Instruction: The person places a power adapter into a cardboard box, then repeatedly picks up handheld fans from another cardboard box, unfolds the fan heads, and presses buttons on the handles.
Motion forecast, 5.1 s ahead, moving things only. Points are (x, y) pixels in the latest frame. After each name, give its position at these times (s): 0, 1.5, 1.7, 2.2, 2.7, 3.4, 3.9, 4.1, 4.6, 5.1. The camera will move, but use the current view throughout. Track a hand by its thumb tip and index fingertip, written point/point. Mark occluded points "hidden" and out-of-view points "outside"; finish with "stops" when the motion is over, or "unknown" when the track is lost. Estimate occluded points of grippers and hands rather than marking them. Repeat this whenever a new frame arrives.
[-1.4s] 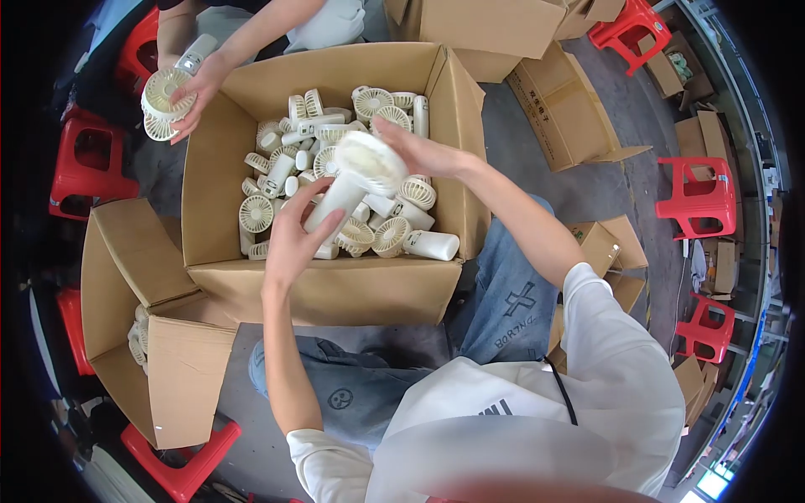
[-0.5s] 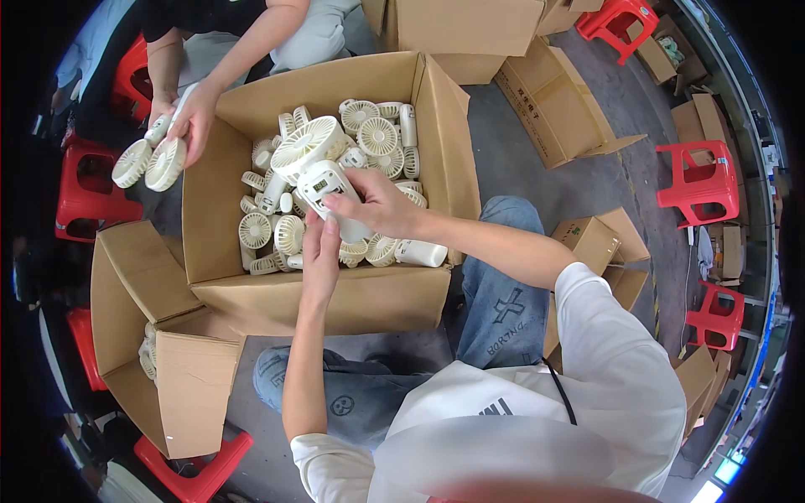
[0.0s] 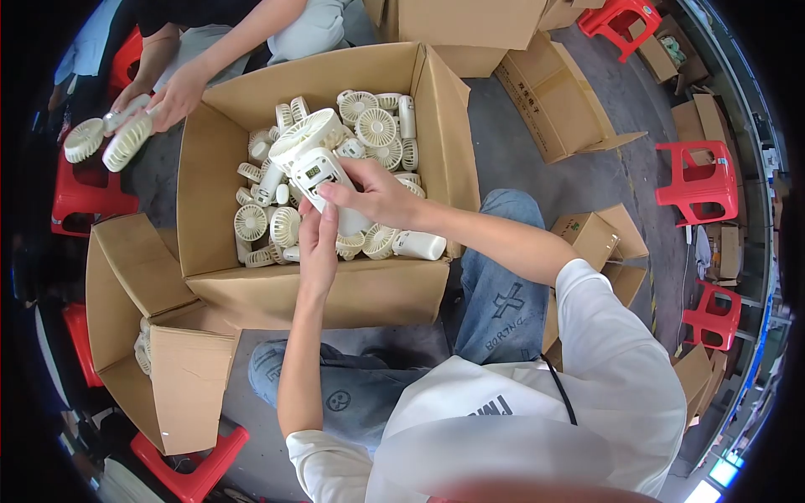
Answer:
white handheld fan: (318, 171) (317, 170) (318, 168) (321, 168) (317, 176) (251, 182) stops
white handheld fan: (401, 243) (401, 243) (401, 243) (401, 243) (401, 243) (403, 241) (383, 218) (358, 190) (346, 151) (341, 156)
left hand: (326, 208)/(339, 193) (323, 209)/(335, 193) (316, 206)/(327, 187) (319, 204)/(334, 189) (300, 197)/(323, 189) (244, 195)/(260, 180) (247, 191)/(263, 178) (244, 194)/(259, 179) (244, 201)/(258, 180) (251, 201)/(263, 183)
right hand: (323, 193)/(311, 187) (325, 195)/(312, 191) (326, 198)/(316, 190) (328, 190)/(320, 191) (339, 182)/(343, 202) (394, 252)/(407, 225) (401, 237)/(406, 213) (369, 213)/(364, 184) (349, 162)/(343, 154) (347, 161)/(337, 163)

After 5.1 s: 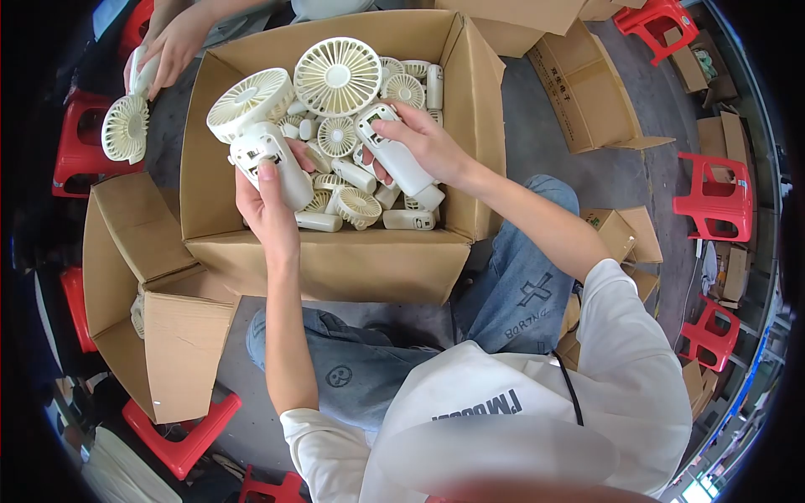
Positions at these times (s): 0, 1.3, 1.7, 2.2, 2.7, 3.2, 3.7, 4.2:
white handheld fan: (262, 141) (266, 139) (264, 142) (260, 140) (260, 136) (262, 138) (242, 138) (223, 137)
left hand: (262, 159)/(278, 140) (263, 156)/(279, 137) (260, 161)/(282, 141) (256, 159)/(274, 139) (256, 155)/(276, 135) (256, 155)/(278, 137) (234, 151)/(253, 131) (225, 140)/(229, 125)

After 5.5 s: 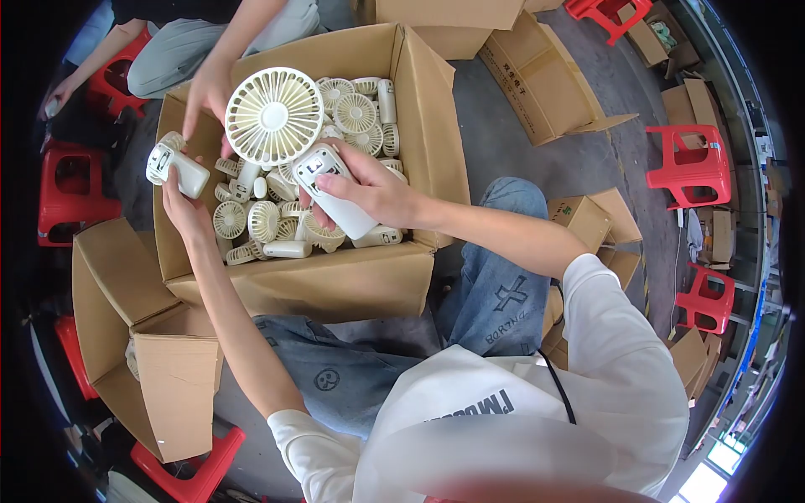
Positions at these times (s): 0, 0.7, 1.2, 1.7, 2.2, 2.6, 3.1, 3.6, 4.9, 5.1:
white handheld fan: (175, 165) (136, 138) (136, 138) hidden hidden hidden hidden hidden hidden hidden
white handheld fan: (308, 155) (312, 145) (271, 181) (224, 192) (230, 187) (210, 195) (206, 177) (216, 178) (222, 176) (225, 172)
white handheld fan: hidden hidden hidden (321, 176) (315, 171) (296, 146) (302, 122) (313, 120) (319, 114) (321, 112)
left hand: (170, 168)/(173, 152) (150, 176)/(157, 153) (270, 186)/(296, 165) (244, 204)/(246, 178) (250, 203)/(249, 170) (233, 213)/(229, 176) (223, 194)/(222, 166) (234, 199)/(234, 164) (240, 197)/(238, 160) (241, 194)/(240, 158)
right hand: (321, 179)/(302, 157) (326, 169)/(307, 147) (299, 188)/(289, 155) (323, 192)/(334, 169) (322, 185)/(332, 163) (308, 168)/(310, 152) (304, 147)/(296, 121) (316, 142)/(307, 116) (321, 138)/(310, 113) (322, 134)/(312, 111)

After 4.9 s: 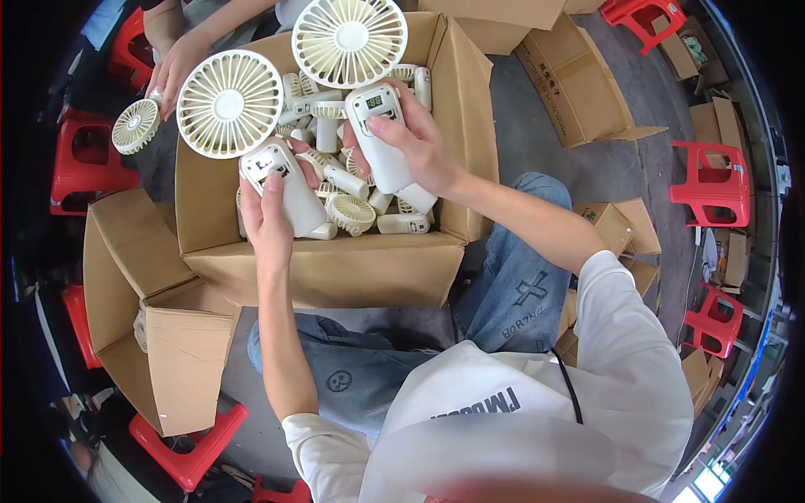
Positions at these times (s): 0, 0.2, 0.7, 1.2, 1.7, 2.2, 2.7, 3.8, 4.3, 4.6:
white handheld fan: (258, 150) (261, 146) (262, 146) (227, 126) (228, 127) (225, 134) (260, 128) hidden (283, 138) (283, 138)
white handheld fan: (369, 96) (370, 93) (368, 95) (346, 115) (344, 134) (346, 145) (366, 105) (349, 128) (355, 88) (306, 118)
left hand: (277, 173)/(277, 135) (278, 170)/(278, 133) (277, 169)/(277, 133) (238, 140)/(240, 120) (224, 140)/(236, 127) (224, 143)/(234, 129) (267, 134)/(275, 123) (319, 142)/(324, 140) (321, 129)/(321, 129) (319, 148)/(324, 134)
right hand: (371, 120)/(357, 94) (372, 116)/(360, 92) (373, 117)/(360, 93) (357, 137)/(341, 114) (361, 177)/(340, 132) (364, 188)/(343, 144) (374, 135)/(358, 110) (366, 163)/(347, 132) (362, 114)/(351, 96) (326, 113)/(316, 110)

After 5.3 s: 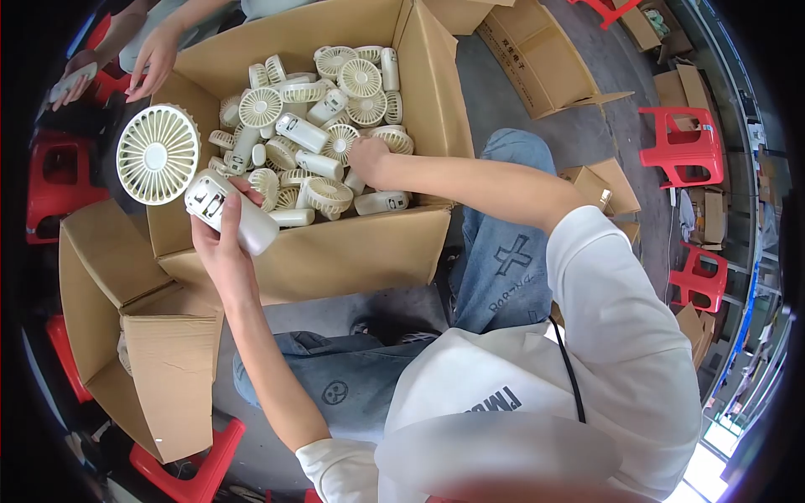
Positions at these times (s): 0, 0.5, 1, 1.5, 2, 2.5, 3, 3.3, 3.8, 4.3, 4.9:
white handheld fan: (196, 185) (196, 177) (199, 175) (200, 167) (195, 170) (213, 155) (220, 150) (225, 148) (231, 140) stops
white handheld fan: (362, 155) (364, 157) (368, 157) (382, 151) (331, 22) (314, 57) (327, 50) (333, 43) (337, 38) (330, 40) (329, 39)
left hand: (232, 193)/(225, 180) (226, 184)/(222, 170) (233, 183)/(229, 167) (232, 173)/(226, 159) (223, 174)/(220, 163) (241, 162)/(238, 154) unknown
right hand: (372, 174)/(370, 160) (377, 172)/(364, 145) (384, 189)/(377, 150) (400, 172)/(397, 149) (335, 43)/(321, 44) (330, 92)/(313, 62) (336, 89)/(320, 66) (344, 80)/(326, 63) (345, 72)/(329, 58) (338, 74)/(324, 56) (335, 77)/(322, 56)

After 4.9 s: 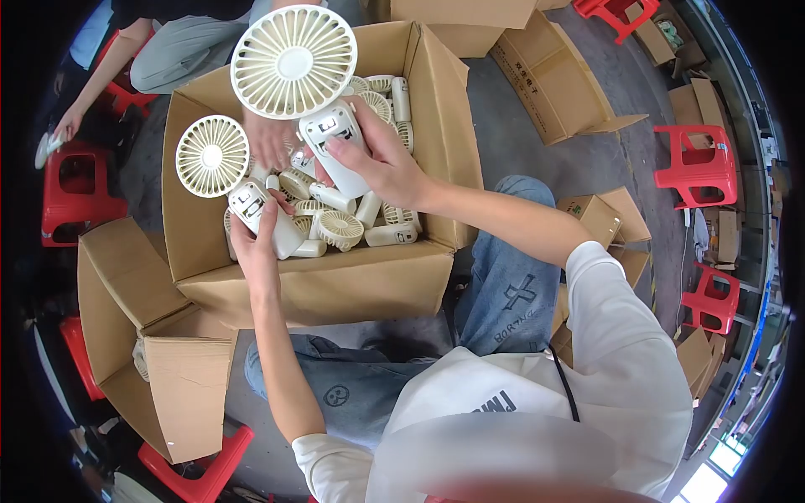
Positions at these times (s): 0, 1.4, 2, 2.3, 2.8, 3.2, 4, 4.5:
white handheld fan: (240, 190) (248, 189) (246, 181) (272, 163) (275, 164) (272, 172) (289, 154) (239, 155)
white handheld fan: (320, 113) (296, 144) (302, 131) (305, 144) (301, 145) (305, 145) (318, 148) hidden
left hand: (271, 199)/(267, 193) (302, 206)/(271, 183) (271, 190)/(261, 179) (296, 174)/(280, 166) (298, 178)/(282, 165) (288, 176)/(279, 172) (310, 165)/(300, 157) (244, 169)/(252, 165)
right hand: (330, 145)/(319, 119) (304, 189)/(300, 143) (308, 169)/(309, 144) (311, 175)/(317, 153) (303, 169)/(316, 143) (317, 171)/(322, 143) (371, 206)/(371, 192) (368, 160)/(367, 142)

